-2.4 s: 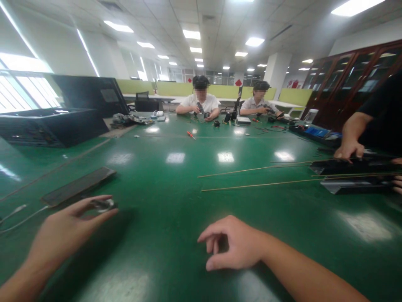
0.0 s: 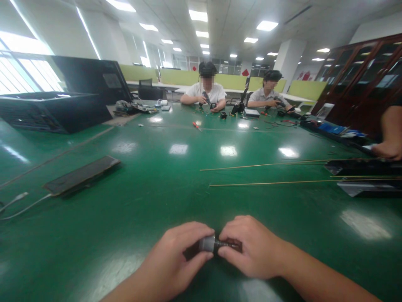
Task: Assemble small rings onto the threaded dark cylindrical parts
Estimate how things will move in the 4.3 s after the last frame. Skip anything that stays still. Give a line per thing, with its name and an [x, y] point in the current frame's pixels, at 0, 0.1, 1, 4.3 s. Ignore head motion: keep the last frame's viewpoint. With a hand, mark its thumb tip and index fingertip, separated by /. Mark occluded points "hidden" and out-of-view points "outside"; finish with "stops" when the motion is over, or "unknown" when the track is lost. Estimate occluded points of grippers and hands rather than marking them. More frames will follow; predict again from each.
dark threaded cylindrical part with silver collar: [215, 244] [215, 244] [211, 243] [25, 254]
left hand: [208, 252]/[217, 240] [207, 252]/[217, 240] [203, 249]/[214, 236] [199, 256]/[212, 250]
right hand: [220, 254]/[224, 252] [220, 253]/[224, 251] [220, 256]/[224, 249] [213, 274]/[204, 262]

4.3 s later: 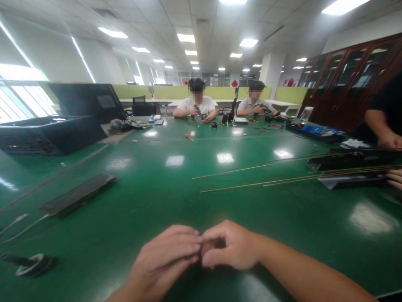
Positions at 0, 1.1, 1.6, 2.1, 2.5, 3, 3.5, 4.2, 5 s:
dark threaded cylindrical part with silver collar: [30, 264] [30, 264] [119, 226] [164, 207] [207, 235] [207, 240] [207, 243] [206, 240] [205, 239]
right hand: [199, 268]/[194, 262] [208, 253]/[209, 241] [210, 251]/[207, 240] [208, 244]/[208, 227] [209, 267]/[205, 227] [211, 247]/[210, 244] [210, 251]/[212, 249] [211, 243]/[215, 247] [211, 243]/[214, 245]

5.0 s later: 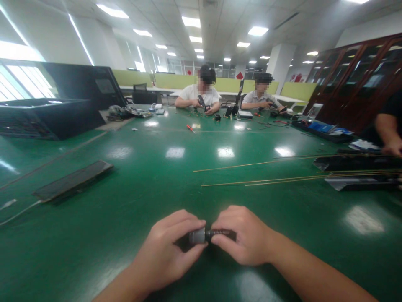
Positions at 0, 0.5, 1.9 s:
dark threaded cylindrical part with silver collar: [206, 236] [204, 235] [199, 227]
left hand: [201, 239]/[208, 228] [201, 237]/[208, 227] [194, 230]/[199, 218]
right hand: [212, 241]/[215, 242] [212, 241]/[214, 241] [213, 230]/[214, 231]

